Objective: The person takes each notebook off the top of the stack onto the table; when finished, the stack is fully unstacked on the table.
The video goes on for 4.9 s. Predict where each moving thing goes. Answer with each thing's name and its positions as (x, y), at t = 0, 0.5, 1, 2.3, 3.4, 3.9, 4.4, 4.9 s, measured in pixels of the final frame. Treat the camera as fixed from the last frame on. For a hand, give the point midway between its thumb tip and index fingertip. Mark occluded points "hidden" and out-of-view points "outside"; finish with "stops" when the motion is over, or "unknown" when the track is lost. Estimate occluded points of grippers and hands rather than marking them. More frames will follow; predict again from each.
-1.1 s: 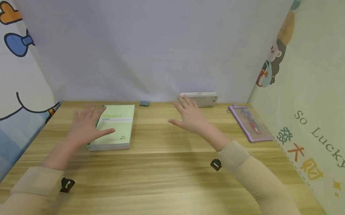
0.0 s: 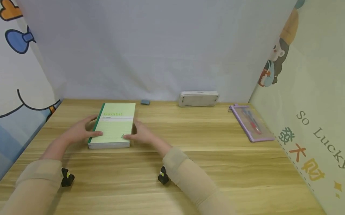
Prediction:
green Gambit notebook: (114, 121) (115, 121) (116, 120) (152, 112) (154, 127) stops
left hand: (103, 122) (103, 122) (105, 119) (136, 113) (142, 129) (141, 127) (124, 120) (107, 119)
right hand: (129, 125) (130, 126) (132, 124) (164, 118) (165, 131) (165, 129) (152, 124) (137, 127)

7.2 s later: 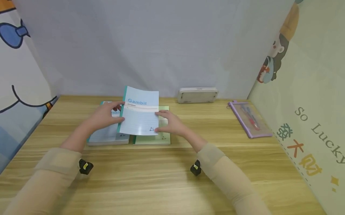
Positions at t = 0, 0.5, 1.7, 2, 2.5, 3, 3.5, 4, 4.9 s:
blue Gambit notebook: (140, 110) (160, 107) (189, 122) (188, 123) stops
left hand: (126, 111) (144, 110) (173, 125) (173, 127) (174, 129) (171, 122) (154, 116) (132, 112) (101, 117)
right hand: (154, 120) (172, 116) (199, 128) (198, 129) (199, 130) (196, 123) (183, 115) (166, 109) (142, 114)

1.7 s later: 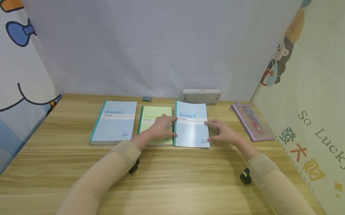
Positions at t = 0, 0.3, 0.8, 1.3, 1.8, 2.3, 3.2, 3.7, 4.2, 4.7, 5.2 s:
left hand: (176, 126) (176, 128) (177, 130) (174, 123) (157, 117) (136, 112) (104, 116) (104, 120) (105, 120) unknown
right hand: (202, 129) (201, 131) (201, 132) (199, 124) (186, 116) (170, 110) (145, 114) (137, 118) (132, 125) stops

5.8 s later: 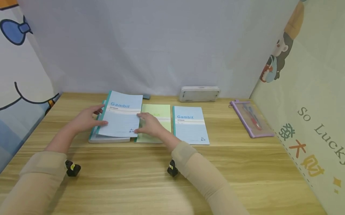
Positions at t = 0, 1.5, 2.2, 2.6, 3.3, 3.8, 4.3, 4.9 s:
blue Gambit notebook: (122, 113) (165, 101) (198, 98) (214, 105) (226, 118) (227, 123) (225, 126) (224, 126)
left hand: (109, 113) (148, 106) (180, 104) (194, 113) (205, 128) (205, 132) (205, 132) (202, 125)
right hand: (136, 121) (178, 111) (209, 105) (224, 107) (235, 117) (234, 122) (231, 127) (228, 120)

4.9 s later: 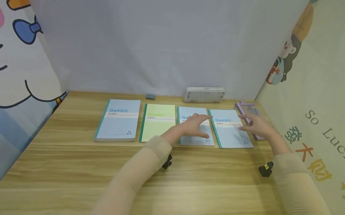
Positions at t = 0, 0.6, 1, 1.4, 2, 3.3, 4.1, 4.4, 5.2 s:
blue Gambit notebook: (119, 118) (119, 118) (119, 118) (119, 118) (119, 118) (119, 118) (119, 118) (120, 117) (121, 110)
left hand: (207, 126) (194, 117) (176, 110) (154, 110) (120, 109) (111, 116) (111, 116) (111, 115) (109, 105)
right hand: (233, 121) (221, 110) (206, 108) (184, 112) (157, 118) (133, 122) (132, 122) (132, 122) (137, 115)

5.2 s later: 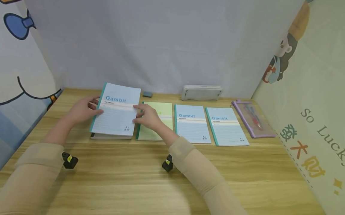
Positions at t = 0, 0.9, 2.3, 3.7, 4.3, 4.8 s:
blue Gambit notebook: (117, 108) (117, 117) (106, 167) (103, 170) stops
left hand: (105, 103) (103, 107) (98, 149) (98, 130) (105, 113) (107, 113)
right hand: (133, 113) (135, 114) (127, 154) (132, 141) (136, 122) (133, 120)

